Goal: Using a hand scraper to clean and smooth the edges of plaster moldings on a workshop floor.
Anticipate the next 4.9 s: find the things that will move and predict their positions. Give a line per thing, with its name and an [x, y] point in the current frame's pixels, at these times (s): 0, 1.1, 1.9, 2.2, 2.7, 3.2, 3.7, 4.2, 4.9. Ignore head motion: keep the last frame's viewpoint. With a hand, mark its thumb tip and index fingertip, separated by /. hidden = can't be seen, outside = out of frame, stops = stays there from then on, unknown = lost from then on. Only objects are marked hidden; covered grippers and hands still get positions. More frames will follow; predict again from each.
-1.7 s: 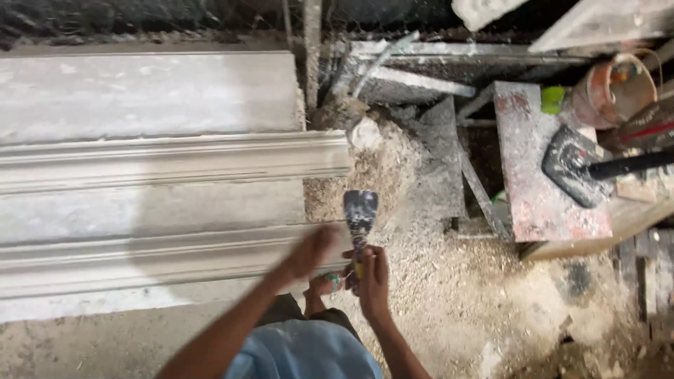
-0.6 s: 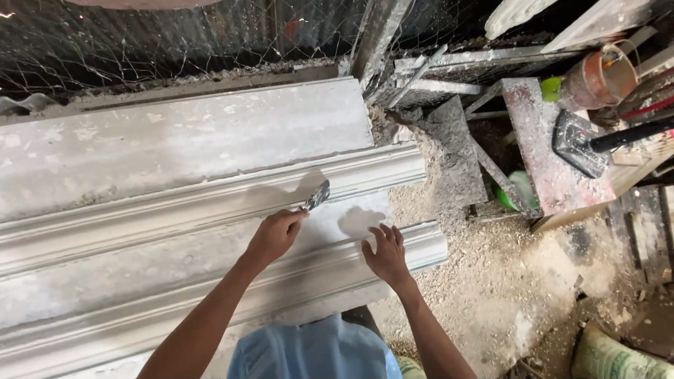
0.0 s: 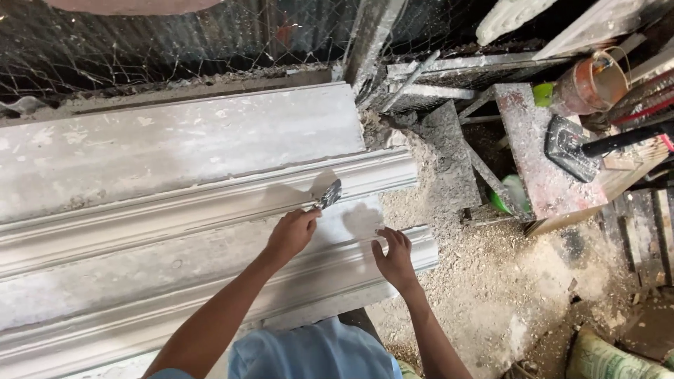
metal hand scraper with purple handle: [322, 203] [423, 182] [338, 138] [296, 192] [280, 288] [338, 216] [339, 201] [295, 209] [171, 237]
left hand: [311, 220]/[321, 215] [416, 198]/[423, 191] [326, 151]/[331, 152] [298, 213]/[286, 201] [305, 315]/[278, 294] [370, 227]/[342, 218] [385, 207]/[345, 204] [334, 201]/[301, 210] [212, 235]/[178, 239]
right hand: [374, 240]/[376, 233] [430, 236]/[430, 229] [466, 249]/[463, 240] [423, 246]/[415, 236] [353, 269]/[348, 257] [349, 199]/[341, 184] [343, 199]/[320, 179] [333, 196]/[320, 182] [297, 204]/[283, 189]

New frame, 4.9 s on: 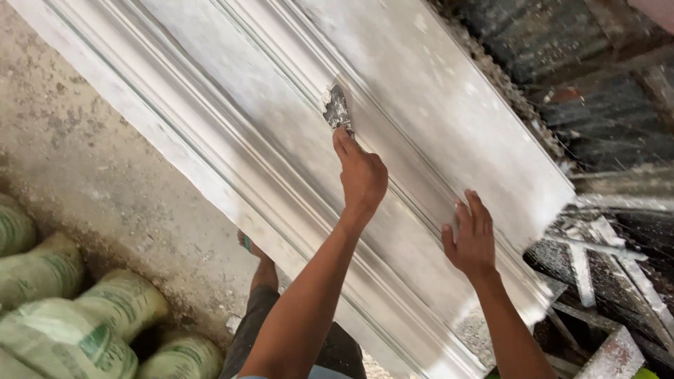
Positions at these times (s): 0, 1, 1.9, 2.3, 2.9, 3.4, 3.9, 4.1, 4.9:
metal hand scraper with purple handle: [341, 122] outside outside outside outside outside outside outside outside
left hand: [365, 159]/[341, 130] outside outside outside outside outside outside outside outside
right hand: [444, 224]/[455, 202] [299, 79]/[306, 48] outside outside outside outside outside outside outside

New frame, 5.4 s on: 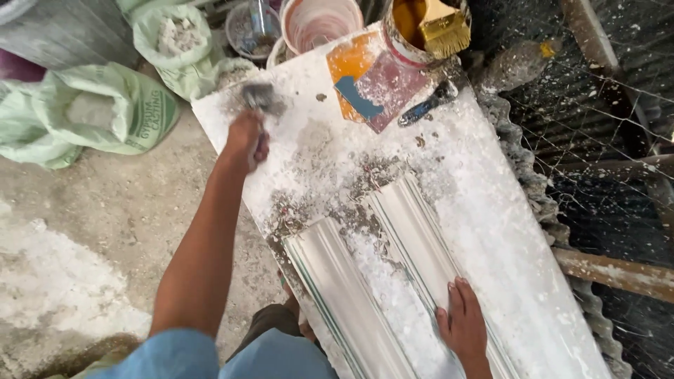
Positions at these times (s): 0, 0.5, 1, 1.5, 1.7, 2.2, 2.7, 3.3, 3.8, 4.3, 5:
metal hand scraper with purple handle: [256, 113] [229, 98] [310, 246] [356, 317] [360, 320] [376, 333] [327, 239] [364, 319] [353, 291] [357, 277] outside
left hand: [250, 121]/[260, 122] [235, 129]/[227, 101] [312, 284]/[316, 256] [321, 318]/[344, 296] [336, 321]/[350, 300] [360, 327]/[366, 311] [300, 236]/[312, 224] [370, 316]/[371, 312] [332, 277]/[358, 288] [351, 270]/[358, 271] [416, 376]/outside
right hand: [442, 307]/[450, 286] [442, 307]/[451, 285] [403, 321]/[402, 303] [356, 345]/[365, 320] [361, 345]/[367, 321] [382, 357]/[382, 332] [330, 252]/[327, 234] [368, 348]/[349, 335] outside outside outside

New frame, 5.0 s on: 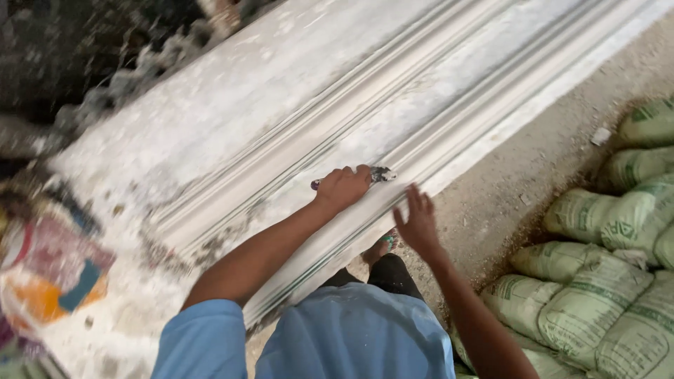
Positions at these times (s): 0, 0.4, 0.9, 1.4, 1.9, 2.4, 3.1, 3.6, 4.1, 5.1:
metal hand scraper with purple handle: [364, 176] [441, 120] [550, 37] outside outside outside outside outside outside outside
left hand: [354, 181]/[360, 175] [426, 126]/[430, 121] [537, 43]/[537, 45] outside outside outside outside outside outside outside
right hand: [392, 209]/[405, 189] [439, 187]/[438, 172] [606, 103]/[599, 95] outside outside outside outside outside outside outside

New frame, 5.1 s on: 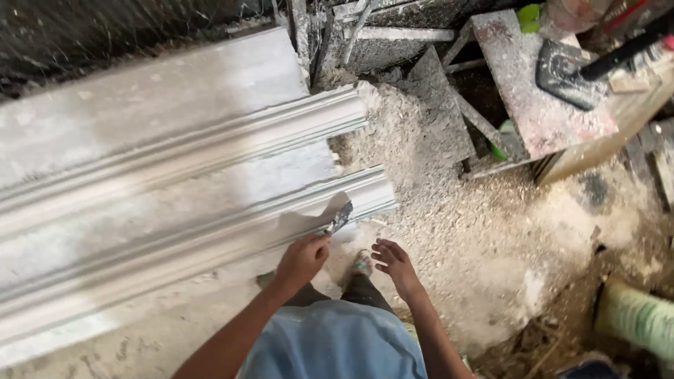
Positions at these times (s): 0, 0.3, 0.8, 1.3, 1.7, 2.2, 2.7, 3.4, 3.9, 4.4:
metal hand scraper with purple handle: [335, 224] [386, 209] [333, 244] [291, 255] [282, 243] [200, 277] [80, 322] outside outside outside
left hand: [326, 248]/[332, 239] [383, 228]/[386, 220] [346, 259]/[347, 259] [320, 252]/[288, 259] [309, 235]/[281, 249] [229, 270]/[205, 274] [106, 315]/[91, 319] outside outside outside
right hand: [380, 246]/[377, 242] [423, 236]/[417, 232] [415, 203]/[411, 199] [303, 231]/[287, 222] [299, 232]/[282, 223] [299, 231]/[285, 223] [196, 280]/[195, 279] [3, 334]/[24, 332] outside outside

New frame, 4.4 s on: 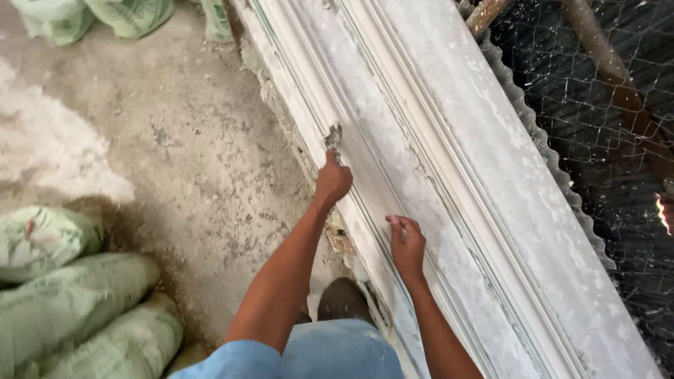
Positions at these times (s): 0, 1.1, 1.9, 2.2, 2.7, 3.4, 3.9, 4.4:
metal hand scraper with purple handle: [334, 147] outside outside outside outside outside outside outside
left hand: [347, 169]/[339, 154] outside outside outside outside outside outside [223, 0]/outside
right hand: [395, 220]/[389, 220] [289, 15]/[293, 27] outside outside outside outside outside outside

